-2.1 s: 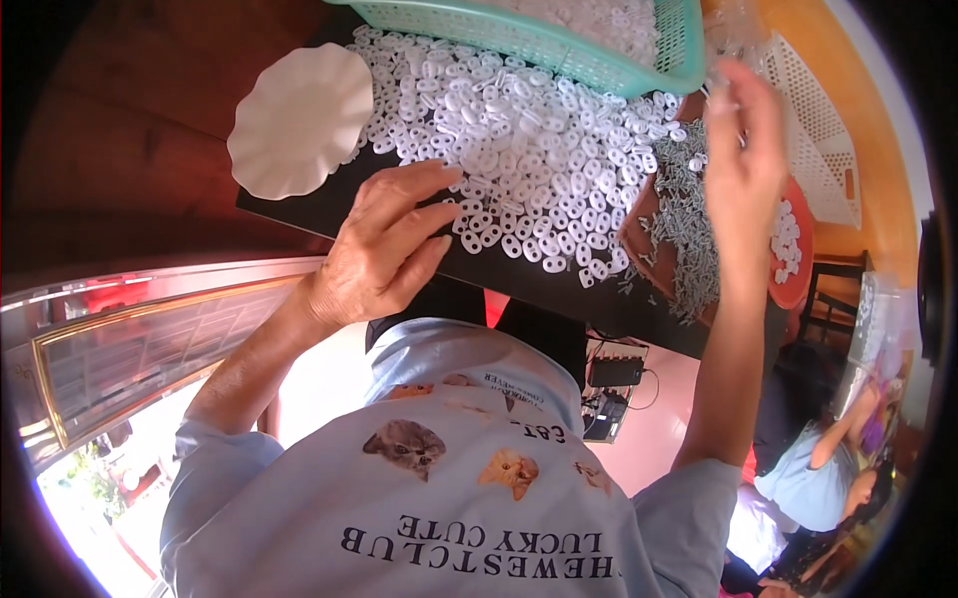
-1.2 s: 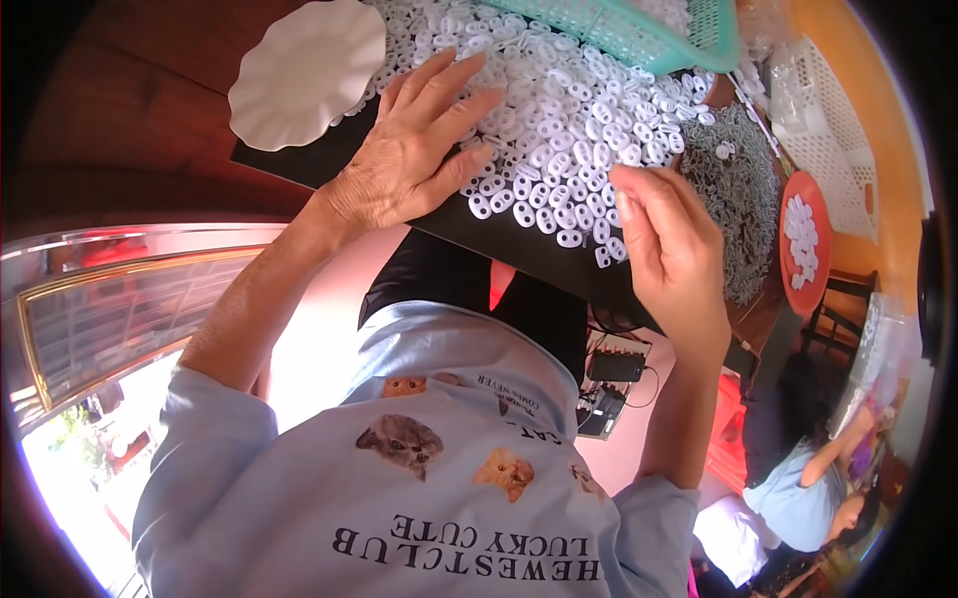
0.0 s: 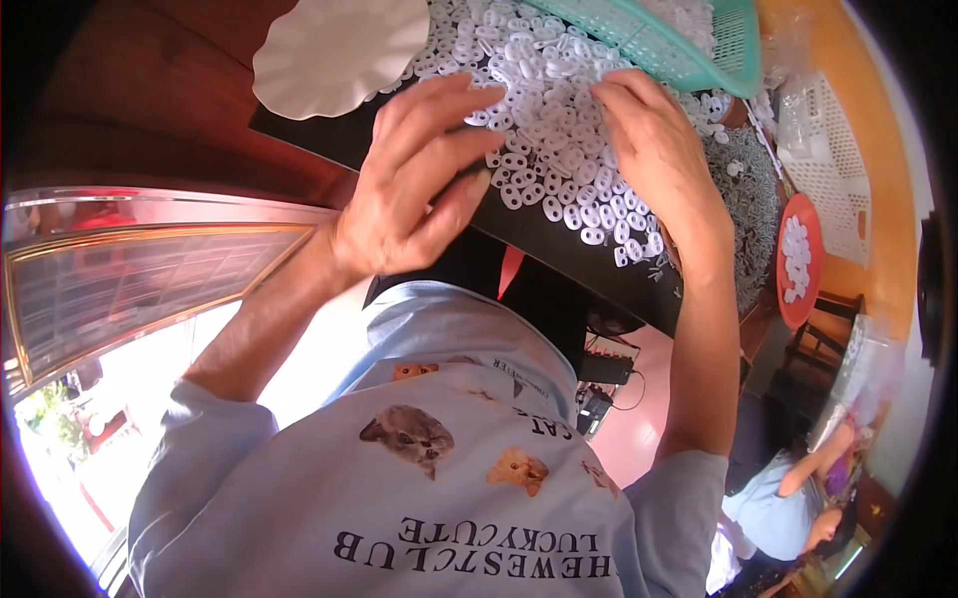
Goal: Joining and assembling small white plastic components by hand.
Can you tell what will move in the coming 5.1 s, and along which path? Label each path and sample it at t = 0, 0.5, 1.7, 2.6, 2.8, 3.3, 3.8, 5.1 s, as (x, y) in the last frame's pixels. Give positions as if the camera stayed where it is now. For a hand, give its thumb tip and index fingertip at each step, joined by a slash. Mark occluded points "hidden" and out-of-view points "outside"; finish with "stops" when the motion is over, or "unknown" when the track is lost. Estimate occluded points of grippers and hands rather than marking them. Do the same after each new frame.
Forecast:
small white plastic cord-lock insert: hidden hidden (598, 110) (582, 112) (546, 211) (588, 267) (618, 312) (647, 289)
left hand: (476, 181)/(496, 140) (514, 325)/(528, 311) (550, 276)/(533, 272) (536, 252)/(529, 254) (538, 234)/(533, 255) (557, 296)/(542, 303) (607, 313)/(599, 314) (637, 286)/(623, 303)
right hand: (619, 123)/(600, 95) (610, 141)/(591, 119) (609, 107)/(622, 105) (585, 113)/(598, 111) (560, 209)/(573, 209) (577, 294)/(586, 293) (723, 275)/(724, 268) (741, 231)/(732, 244)

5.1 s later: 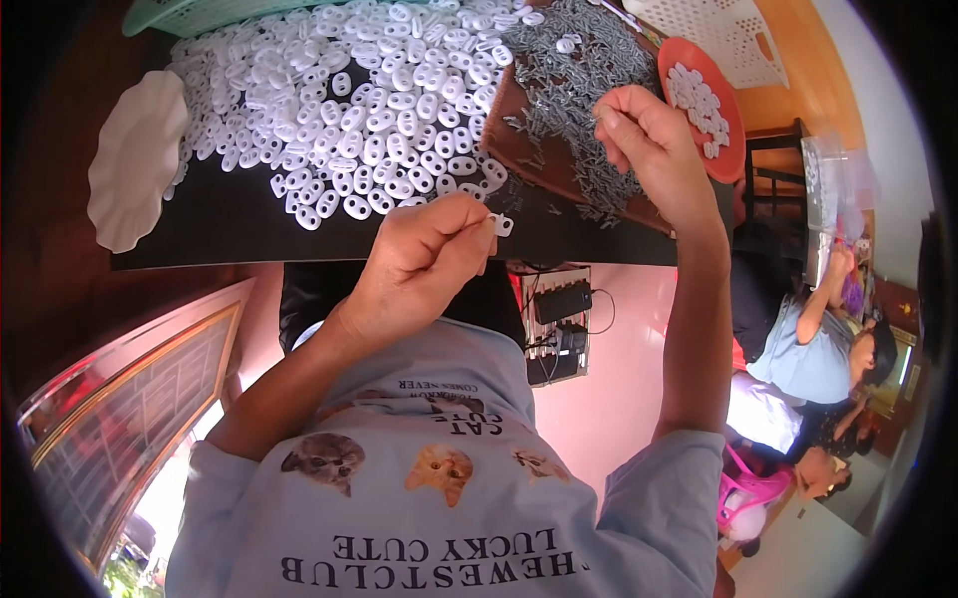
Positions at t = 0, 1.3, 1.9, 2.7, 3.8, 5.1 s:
small white plastic cord-lock insert: (501, 226) (500, 226) (491, 234) (425, 219) (394, 210) hidden
white oval two-hole cord-lock shell: hidden hidden hidden (403, 104) hidden (414, 218)
small metal spring: (597, 117) (499, 209) hidden hidden (397, 192) hidden
left hand: (485, 229)/(482, 254) (484, 221)/(494, 245) (482, 232)/(477, 256) (408, 223)/(406, 239) (368, 211)/(394, 232) (399, 225)/(405, 248)
right hand: (601, 104)/(599, 123) (501, 209)/(513, 214) (495, 218)/(506, 233) (424, 110)/(419, 92) (402, 208)/(400, 211) (407, 205)/(419, 210)

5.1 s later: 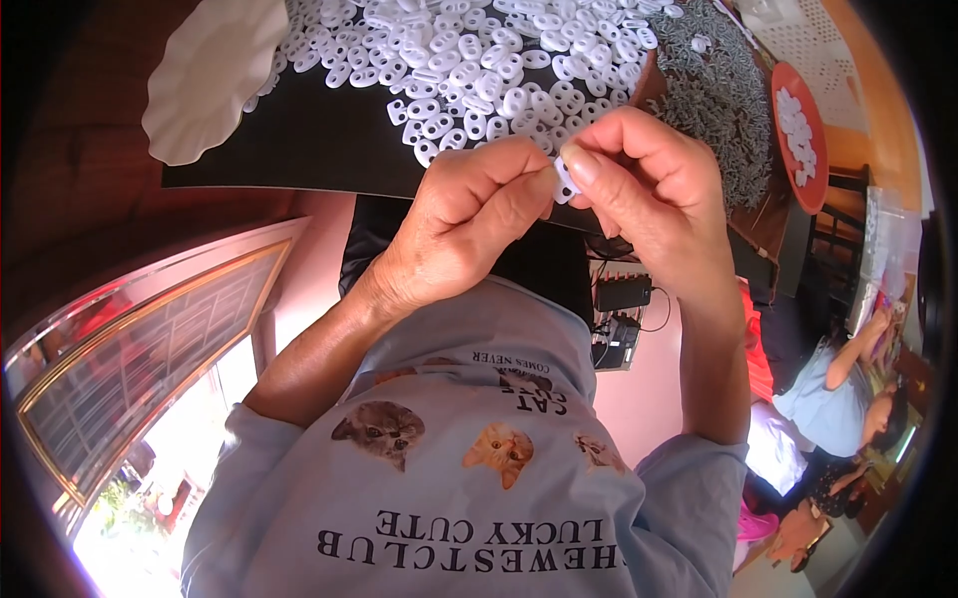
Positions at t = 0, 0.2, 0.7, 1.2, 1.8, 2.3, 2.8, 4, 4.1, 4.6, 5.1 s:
small white plastic cord-lock insert: hidden hidden (563, 177) hidden hidden hidden (540, 180) (558, 192) (559, 190) hidden hidden
white oval two-hole cord-lock shell: (566, 178) (563, 173) (569, 190) (570, 196) (569, 194) (551, 192) (531, 190) (556, 207) (557, 205) (649, 186) hidden
left hand: (543, 182)/(540, 208) (545, 174)/(546, 203) (539, 156)/(553, 191) (552, 173)/(554, 201) (549, 174)/(536, 216) (534, 181)/(521, 223) (515, 169)/(518, 198) (528, 184)/(516, 219) (529, 183)/(520, 218) (544, 191)/(524, 221) (554, 199)/(516, 227)
right hand: (565, 162)/(570, 171) (562, 161)/(570, 169) (551, 208)/(566, 162) (562, 211)/(583, 178) (538, 223)/(588, 192) (502, 203)/(566, 194) (482, 196)/(543, 183) (568, 180)/(571, 195) (569, 189)/(575, 195) (660, 189)/(650, 200) (788, 131)/(783, 134)

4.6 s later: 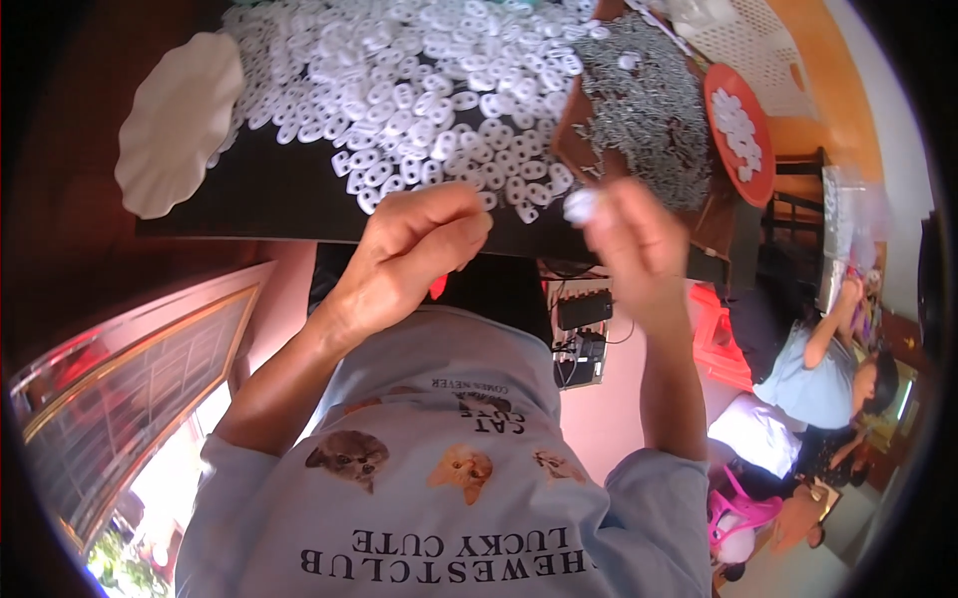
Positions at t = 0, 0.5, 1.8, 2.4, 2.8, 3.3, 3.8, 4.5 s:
left hand: (477, 224)/(462, 253) (486, 231)/(454, 260) (495, 262)/(464, 275) (495, 257)/(462, 270) (492, 254)/(457, 272) (491, 248)/(455, 268) (488, 250)/(453, 268) (491, 250)/(462, 266)
right hand: (590, 208)/(583, 220) (722, 132)/(720, 135) (518, 109)/(512, 98) (507, 115)/(500, 100) (499, 113)/(504, 99) (487, 113)/(504, 104) (496, 96)/(504, 83) (462, 110)/(449, 91)

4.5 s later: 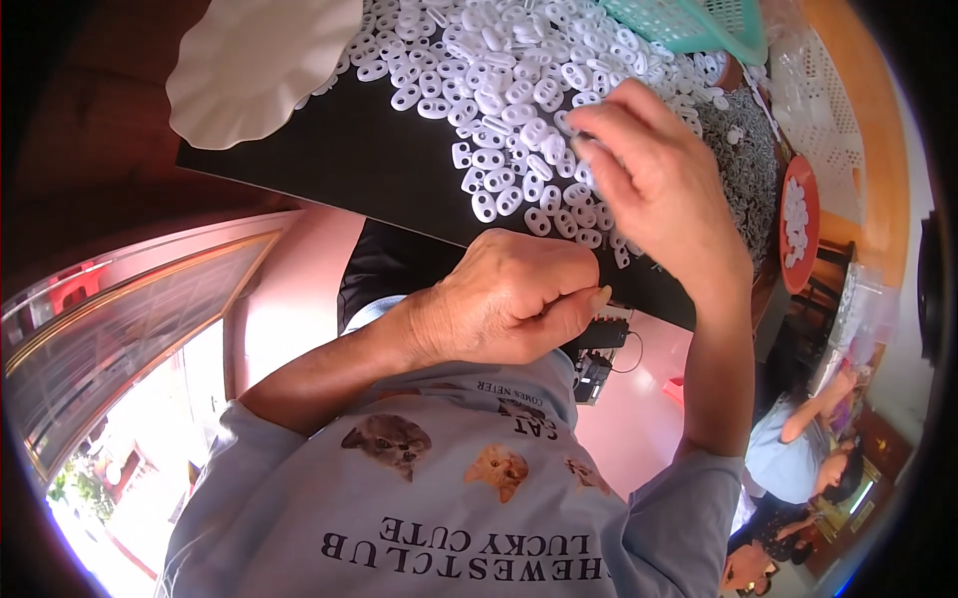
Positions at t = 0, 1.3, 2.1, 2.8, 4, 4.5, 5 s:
small white plastic cord-lock insert: hidden hidden (543, 59) (620, 231) (610, 295) (623, 308) (624, 299)
left hand: (591, 293)/(560, 301) (591, 305)/(567, 306) (589, 303)/(563, 303) (586, 299)/(581, 277) (599, 302)/(589, 313) (610, 300)/(605, 310) (614, 294)/(608, 298)
right hand: (595, 144)/(589, 120) (567, 63)/(553, 43) (554, 59)/(565, 47) (617, 226)/(631, 230) (616, 301)/(628, 300) (689, 272)/(690, 271) (713, 223)/(715, 202)

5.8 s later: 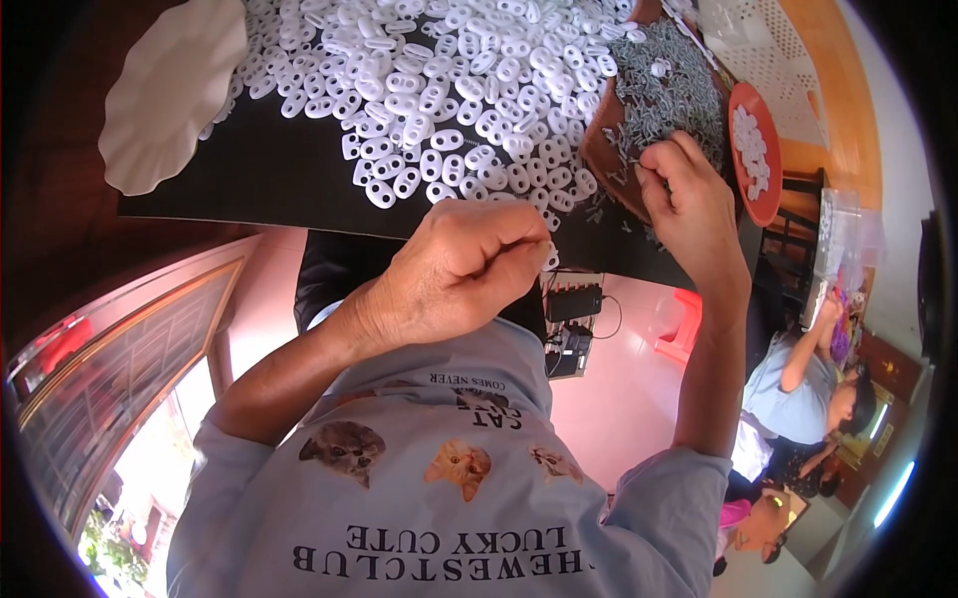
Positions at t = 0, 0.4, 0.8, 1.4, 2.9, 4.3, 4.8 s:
small white plastic cord-lock insert: (551, 257) (550, 256) (549, 257) (551, 257) (539, 240) (531, 210) (530, 221)
small metal spring: hidden hidden hidden (666, 151) (566, 232) hidden (540, 193)
left hand: (537, 256)/(530, 257) (537, 247)/(534, 261) (537, 248)/(534, 261) (535, 253)/(530, 255) (514, 226)/(550, 235) (512, 205)/(524, 220) (507, 213)/(519, 230)
right hand: (648, 170)/(653, 164) (656, 167)/(659, 159) (658, 167)/(658, 155) (670, 156)/(672, 147) (581, 239)/(588, 236) (562, 186)/(574, 186) (541, 201)/(560, 202)

